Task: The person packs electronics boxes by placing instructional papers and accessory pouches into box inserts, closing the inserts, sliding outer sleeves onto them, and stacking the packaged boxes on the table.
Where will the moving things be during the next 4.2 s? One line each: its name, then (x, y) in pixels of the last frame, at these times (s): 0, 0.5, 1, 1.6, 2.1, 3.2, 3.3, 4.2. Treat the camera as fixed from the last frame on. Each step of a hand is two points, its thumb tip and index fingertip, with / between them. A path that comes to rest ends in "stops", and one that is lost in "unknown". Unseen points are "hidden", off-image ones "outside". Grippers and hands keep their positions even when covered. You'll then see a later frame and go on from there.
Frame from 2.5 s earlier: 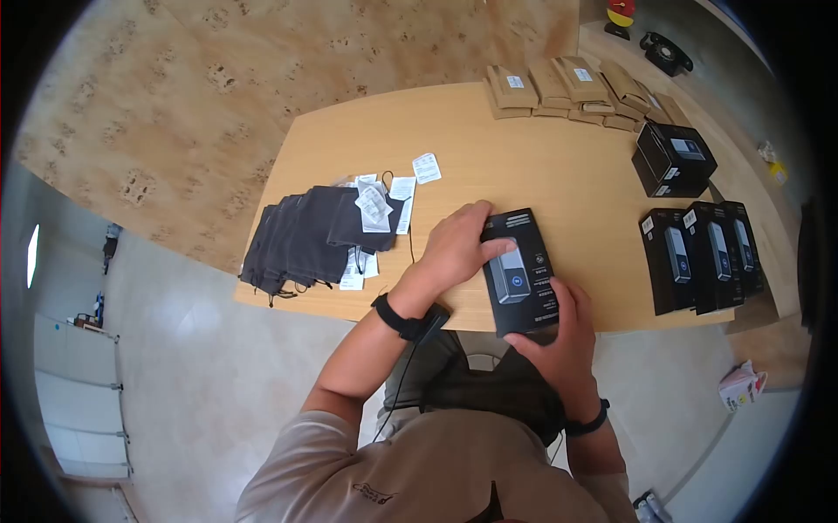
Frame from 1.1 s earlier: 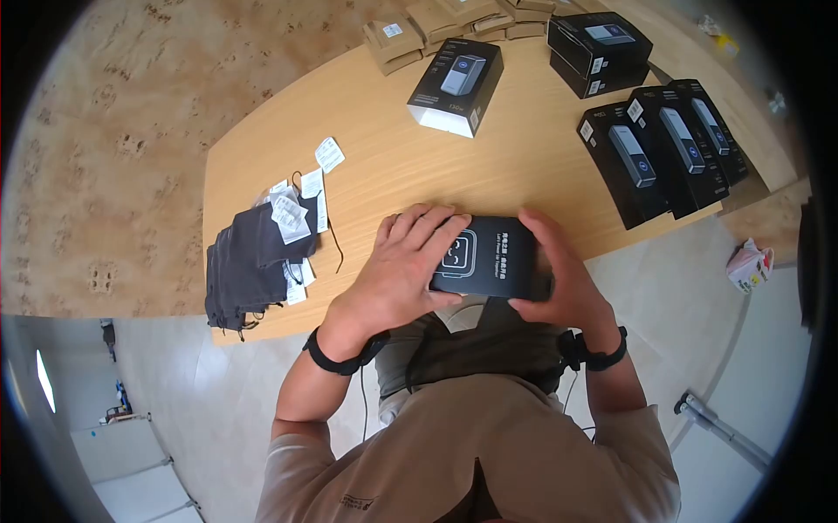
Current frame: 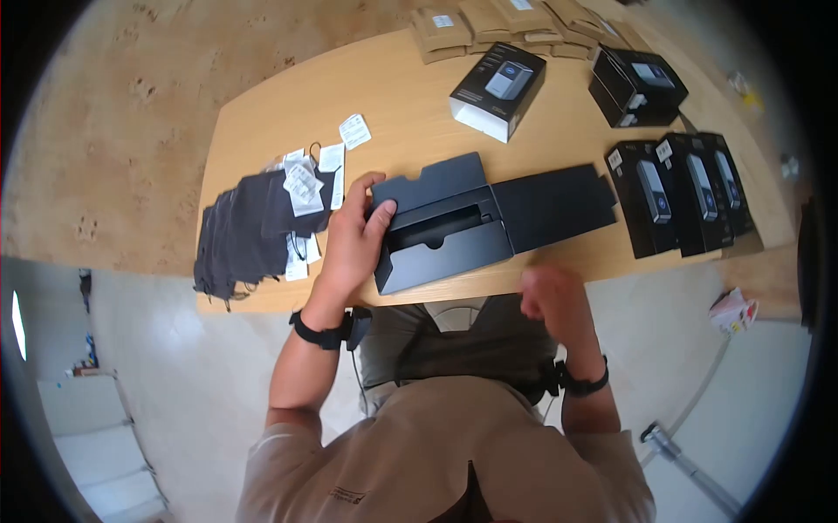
black inner box with flaps: (441, 235) (437, 247) (446, 250) (445, 247) (452, 246) (461, 248) stops
bunch of white instruction papers: (304, 186) (304, 186) (304, 186) (304, 183) (293, 177) (467, 247) stops
left hand: (389, 204)/(379, 179) (390, 205)/(390, 180) (406, 246)/(404, 191) (303, 188)/(285, 180) (297, 183)/(278, 170) (433, 256)/(448, 237) (434, 255)/(449, 237) (438, 249)/(453, 233)
right hand: (524, 277)/(525, 286) (504, 268)/(497, 244) (476, 296)/(483, 208) (471, 288)/(493, 211) (474, 287)/(497, 216) (475, 285)/(503, 203) stops

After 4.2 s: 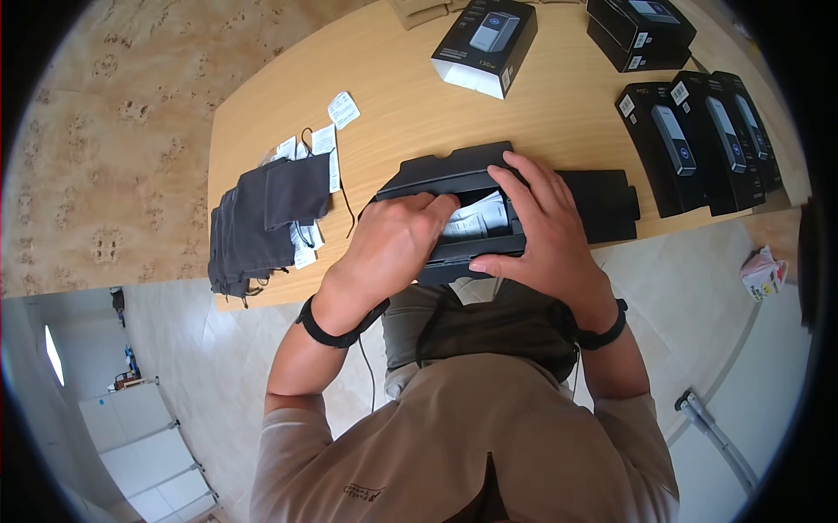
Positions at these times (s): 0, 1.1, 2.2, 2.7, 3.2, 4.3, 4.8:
black inner box with flaps: (461, 218) (447, 222) (428, 243) (423, 259) (423, 259) (420, 250) (422, 246)
bunch of white instruction papers: (473, 218) (454, 221) (454, 221) hidden hidden hidden hidden
dark gray drawstring pouch: (297, 188) (297, 188) (303, 215) (439, 235) (447, 215) (440, 224) (436, 228)
left hand: (435, 224)/(450, 205) (398, 222)/(398, 195) (229, 232)/(240, 213) (356, 263)/(376, 225) (401, 227)/(398, 210) (384, 201)/(377, 164) (383, 223)/(368, 207)
right hand: (477, 261)/(496, 171) (479, 263)/(494, 173) (465, 278)/(487, 159) (441, 262)/(429, 215) (488, 214)/(472, 191) (461, 267)/(470, 210) (501, 201)/(511, 136)

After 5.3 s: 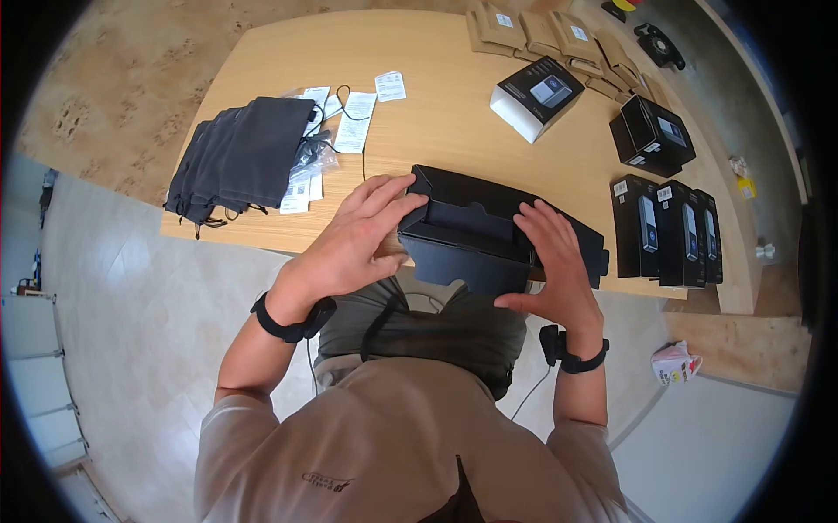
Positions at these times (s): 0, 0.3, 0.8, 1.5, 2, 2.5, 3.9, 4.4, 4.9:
black printed outer box sleeve: (537, 98) (537, 98) (537, 98) (537, 98) (537, 98) (537, 98) (544, 159) (561, 206) (552, 224)
black inner box with flaps: (469, 228) (479, 220) (479, 214) (445, 199) (431, 201) (454, 206) (392, 144) (442, 192) (460, 212)
left hand: (390, 251)/(422, 202) (410, 232)/(420, 191) (423, 207)/(440, 187) (409, 214)/(404, 166) (396, 205)/(397, 181) (432, 260)/(438, 187) (400, 206)/(353, 159) (419, 242)/(407, 181) (427, 264)/(433, 194)
right hand: (495, 306)/(515, 221) (496, 290)/(525, 214) (505, 322)/(506, 308) (496, 258)/(506, 223) (495, 254)/(501, 223) (506, 244)/(512, 215) (605, 174)/(598, 178) (618, 224)/(609, 220) (610, 235)/(598, 222)

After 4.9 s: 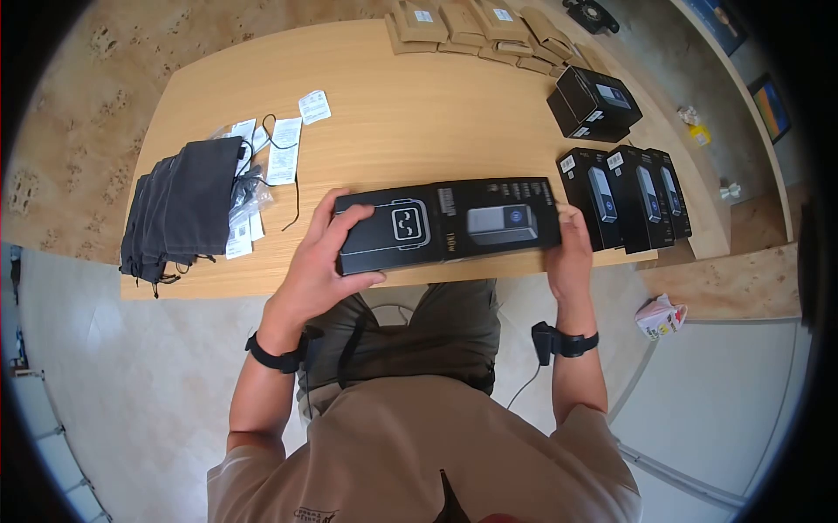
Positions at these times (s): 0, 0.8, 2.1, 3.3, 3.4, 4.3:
black printed outer box sleeve: (499, 218) (427, 178) (172, 77) (168, 84) stops
black printed outer box sleeve: (601, 99) (601, 99) (601, 99) (586, 97) (555, 100) (431, 236)
left hand: (377, 285)/(369, 213) (386, 241)/(384, 170) (174, 100)/(163, 91) (583, 122)/(583, 74) (549, 131)/(551, 75) (378, 217)/(367, 219)
right hand: (564, 215)/(549, 203) (537, 216)/(530, 200) (503, 227)/(505, 221) (514, 230)/(523, 222) (515, 232)/(525, 222) (483, 271)/(503, 219)

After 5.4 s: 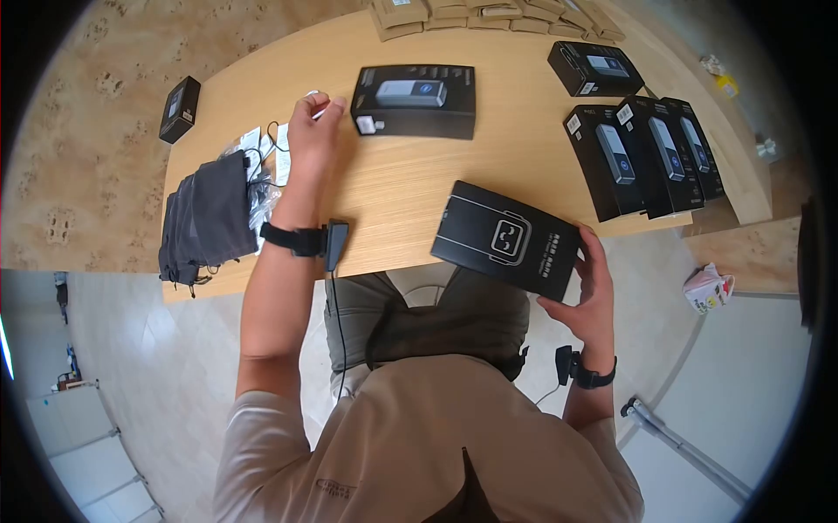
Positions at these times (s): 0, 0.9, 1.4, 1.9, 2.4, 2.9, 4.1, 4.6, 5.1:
black printed outer box sleeve: (414, 101) (432, 81) stops
black inner box with flaps: (507, 241) (432, 228) (401, 219) (399, 247) (376, 231) (377, 238) (406, 213) (410, 212) (413, 212)
long white paper slip: (283, 154) (283, 154) (283, 154) (283, 154) (283, 154) (283, 154) (288, 152) (294, 133) (402, 196)
left hand: (338, 105)/(339, 103) (378, 274)/(387, 185) (347, 265)/(349, 173) (375, 232)/(364, 166) (321, 184)/(329, 182) (337, 175)/(350, 173) (286, 150)/(279, 143) (280, 154)/(271, 144) (368, 191)/(372, 176)
right hand: (540, 299)/(578, 226) (484, 274)/(499, 190) (460, 261)/(465, 177) (478, 218)/(476, 204) (468, 281)/(469, 277) (435, 254)/(427, 228) (441, 260)/(448, 183) (443, 260)/(453, 188) (444, 257)/(461, 171)

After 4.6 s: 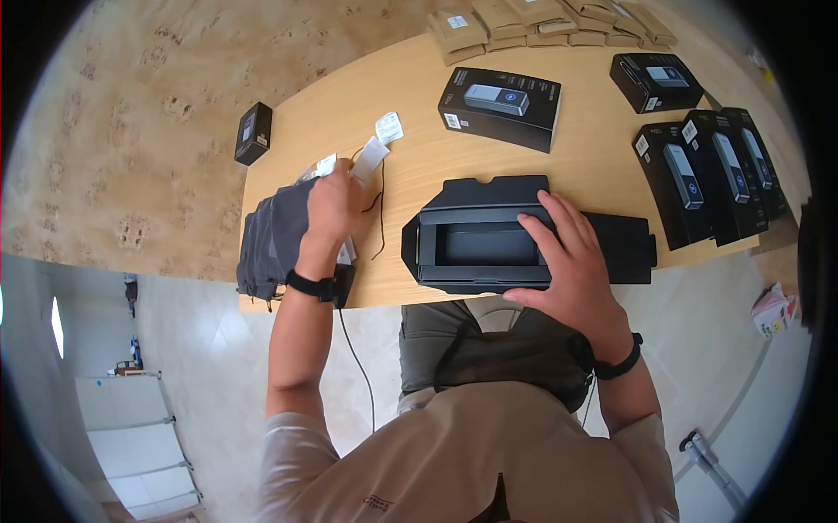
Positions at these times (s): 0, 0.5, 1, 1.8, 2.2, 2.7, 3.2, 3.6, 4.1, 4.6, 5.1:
black inner box with flaps: (484, 245) (487, 245) (492, 246) (491, 247) (487, 246) (490, 246) (496, 246) (483, 248) (485, 239) (504, 207) (457, 228)
long white paper slip: (369, 161) (477, 229) (503, 237) (505, 248) (497, 247) stops
small square white paper slip: (389, 127) (389, 127) (389, 127) (389, 127) (394, 126) (394, 128) (479, 240) (479, 241) (480, 242) hidden hidden
dark gray drawstring pouch: (292, 222) (292, 222) (292, 222) (292, 222) (292, 222) (292, 222) (292, 222) (292, 222) (292, 222) (299, 235) (259, 232)
left hand: (357, 181)/(347, 172) (443, 226)/(446, 211) (475, 237)/(479, 225) (463, 259)/(480, 253) (406, 132)/(401, 124) (390, 130)/(391, 129) (467, 226)/(471, 214) (495, 268)/(479, 243) (354, 238)/(346, 223) (303, 285)/(292, 259) (216, 226)/(213, 220)
right hand: (516, 292)/(526, 221) (517, 289)/(533, 205) (516, 289)/(533, 204) (517, 290)/(532, 205) (517, 290)/(531, 207) (518, 288)/(532, 208) (517, 289)/(530, 210) (517, 292)/(527, 210) (515, 287)/(528, 202) (524, 255)/(547, 191) (455, 285)/(442, 244)

